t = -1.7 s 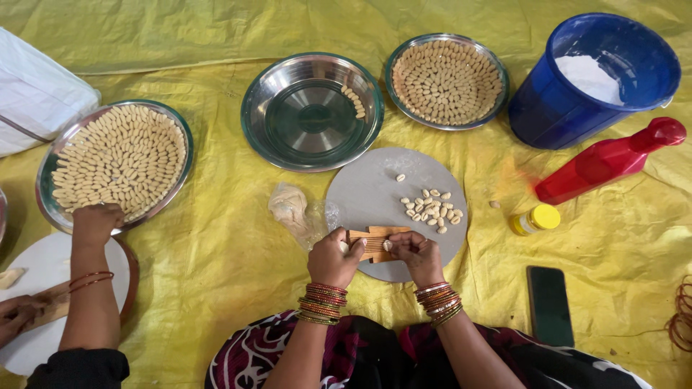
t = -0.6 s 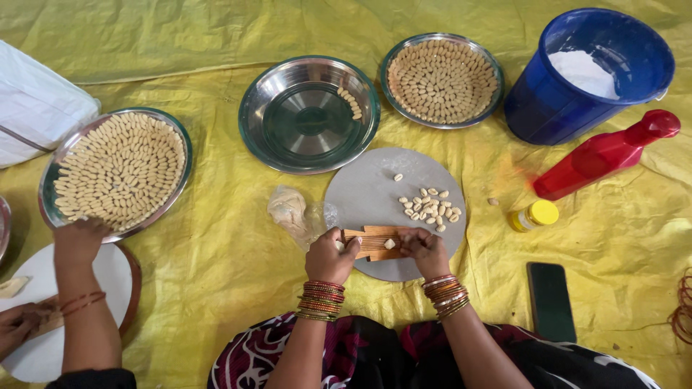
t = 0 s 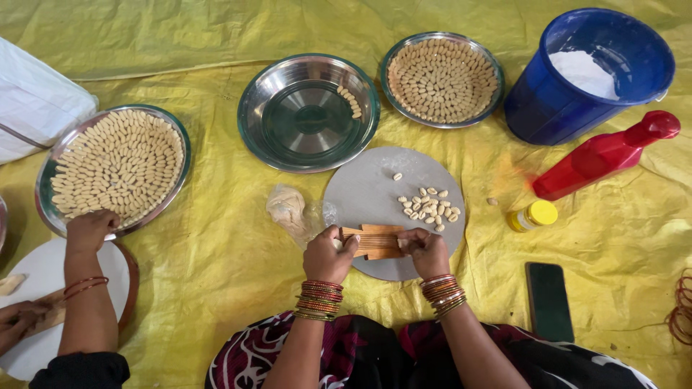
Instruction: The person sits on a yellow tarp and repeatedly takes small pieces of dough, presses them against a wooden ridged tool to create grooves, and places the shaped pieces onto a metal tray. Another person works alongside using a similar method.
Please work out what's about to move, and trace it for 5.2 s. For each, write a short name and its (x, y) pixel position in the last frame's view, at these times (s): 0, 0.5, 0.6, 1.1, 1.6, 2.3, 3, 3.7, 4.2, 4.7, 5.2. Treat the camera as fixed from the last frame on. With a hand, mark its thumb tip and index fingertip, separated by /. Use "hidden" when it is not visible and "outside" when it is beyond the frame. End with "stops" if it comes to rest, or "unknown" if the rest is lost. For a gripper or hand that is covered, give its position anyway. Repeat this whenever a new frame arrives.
small dough piece: (402, 243) (403, 239) (404, 240) (401, 240) (407, 238) (408, 235) (417, 232) (413, 229) (414, 228) (417, 224) (400, 231)
right hand: (405, 244)/(400, 237) (408, 238)/(402, 236) (410, 232)/(403, 237) (406, 236)/(400, 238) (414, 230)/(406, 236) (414, 230)/(410, 229) (418, 225)/(414, 233) (414, 228)/(414, 222) (420, 226)/(416, 222) (422, 221)/(413, 226) (404, 230)/(398, 227)

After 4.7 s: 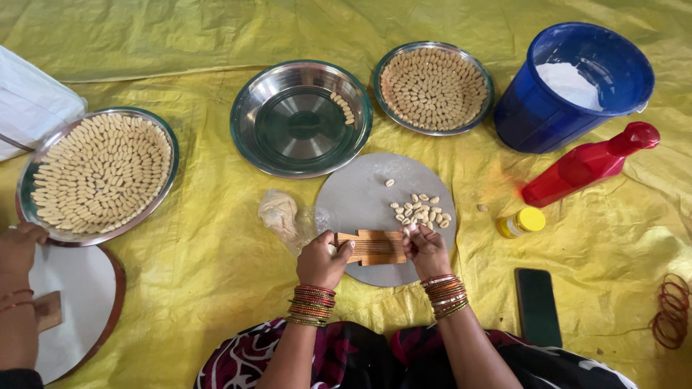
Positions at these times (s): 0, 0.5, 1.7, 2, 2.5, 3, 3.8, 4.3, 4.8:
small dough piece: (408, 230) (391, 236) (382, 249) (384, 249) (385, 248) (386, 248) (395, 246) (398, 246) (396, 240)
right hand: (413, 227)/(403, 231) (395, 235)/(389, 233) (390, 248)/(389, 244) (393, 248)/(392, 244) (399, 239)/(394, 236) (391, 249)/(389, 243) (399, 247)/(397, 242) (410, 237)/(403, 238) (400, 240)/(394, 234)

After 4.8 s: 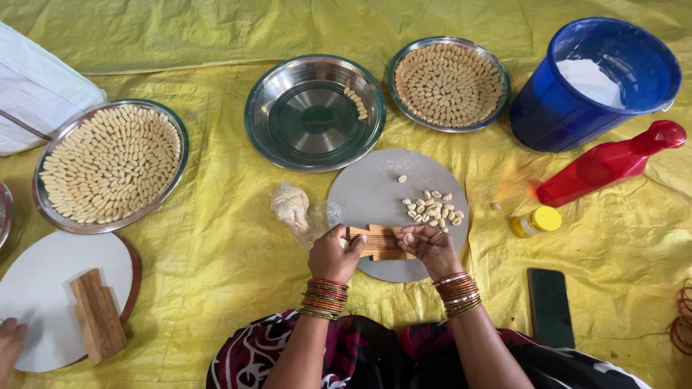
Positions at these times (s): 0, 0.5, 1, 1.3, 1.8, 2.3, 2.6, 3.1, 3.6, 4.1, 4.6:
hand-sized lump of dough: (345, 244) (350, 256) (355, 266) (365, 270) (362, 270) (365, 271) (360, 266) (355, 263) (347, 262) (344, 271) (344, 252)
small dough piece: (408, 238) (408, 233) (395, 241) (386, 245) (392, 241) (399, 237) (402, 235) (414, 236) (412, 229) stops
left hand: (365, 236)/(348, 246) (359, 242)/(341, 251) (365, 239)/(360, 244) (381, 243)/(380, 252) (379, 246)/(377, 249) (377, 250)/(373, 255) (366, 243)/(365, 246) (353, 240)/(352, 247) (359, 229)/(346, 228) (346, 244)/(329, 233) (361, 232)/(350, 243)
right hand: (411, 238)/(406, 232) (408, 233)/(402, 242) (412, 232)/(394, 231) (391, 246)/(385, 238) (388, 250)/(383, 241) (390, 249)/(392, 248) (407, 236)/(406, 232) (423, 239)/(421, 240) (414, 229)/(410, 227) stops

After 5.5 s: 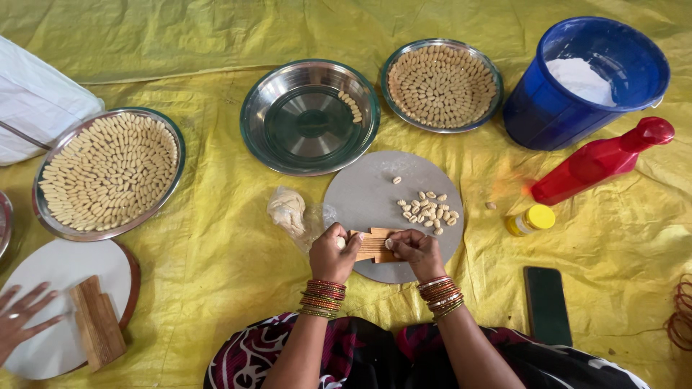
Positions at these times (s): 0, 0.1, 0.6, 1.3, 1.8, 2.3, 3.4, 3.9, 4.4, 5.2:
small dough piece: (389, 244) (389, 244) (395, 242) (397, 243) (399, 244) (400, 246) (409, 235) (416, 234) (416, 241) (395, 246)
right hand: (391, 242)/(392, 240) (392, 242)/(393, 240) (401, 242)/(400, 239) (406, 236)/(403, 236) (404, 243)/(401, 238) (403, 248)/(402, 242) (411, 235)/(407, 232) (417, 234)/(414, 231) (420, 240)/(414, 237) (398, 246)/(400, 242)

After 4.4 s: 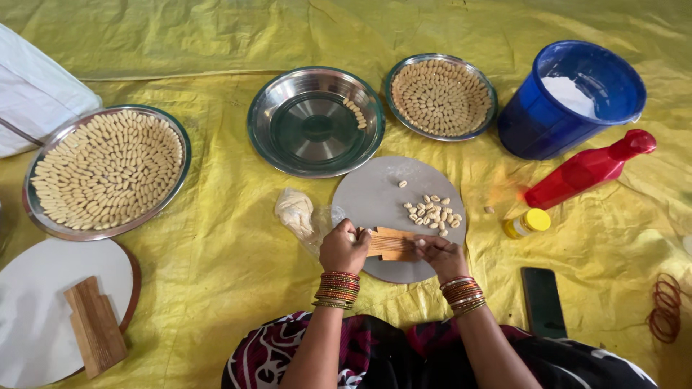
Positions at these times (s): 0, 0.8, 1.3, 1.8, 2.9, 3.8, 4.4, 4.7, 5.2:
hand-sized lump of dough: (351, 237) (352, 238) (347, 239) (345, 239) (344, 236) (352, 267) (368, 255) (378, 259) (383, 267)
small dough piece: (419, 243) (400, 247) (403, 249) (403, 248) (410, 250) hidden hidden hidden hidden
left hand: (368, 231)/(355, 238) (371, 231)/(355, 237) (367, 233)/(350, 236) (367, 232)/(348, 236) (365, 231)/(348, 236) (354, 237)/(350, 240) (360, 226)/(367, 227) (379, 228)/(387, 231) (388, 241)/(401, 235)
right hand: (424, 242)/(418, 239) (404, 247)/(404, 243) (406, 250)/(412, 241) (408, 248)/(413, 246) (412, 247)/(413, 244) (422, 236)/(419, 230) (405, 238)/(390, 234) (385, 263)/(379, 246) (395, 257)/(388, 252)

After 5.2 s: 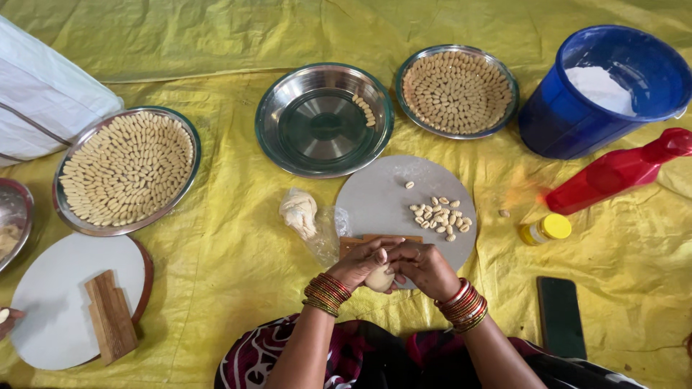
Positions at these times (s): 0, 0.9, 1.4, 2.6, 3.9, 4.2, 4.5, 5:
ridged wooden board: (382, 242) (382, 242) (382, 242) (382, 242) (377, 277) (372, 267) (377, 265) (376, 257)
hand-sized lump of dough: (379, 278) (376, 266) (358, 262) (351, 251) stops
small dough piece: hidden (404, 241) (425, 233) (404, 237) (425, 262) (425, 259) (425, 255) (391, 258)
left hand: (383, 252)/(402, 244) (387, 250)/(380, 234) (354, 244)/(355, 235) (355, 247)/(361, 243) (367, 248)/(358, 258) (363, 242)/(352, 254) stops
right hand: (393, 268)/(385, 263) (409, 242)/(406, 237) (432, 237)/(427, 228) (404, 240)/(398, 247) (428, 262)/(424, 260) (426, 261)/(422, 258) (425, 258)/(425, 252) (394, 257)/(391, 253)

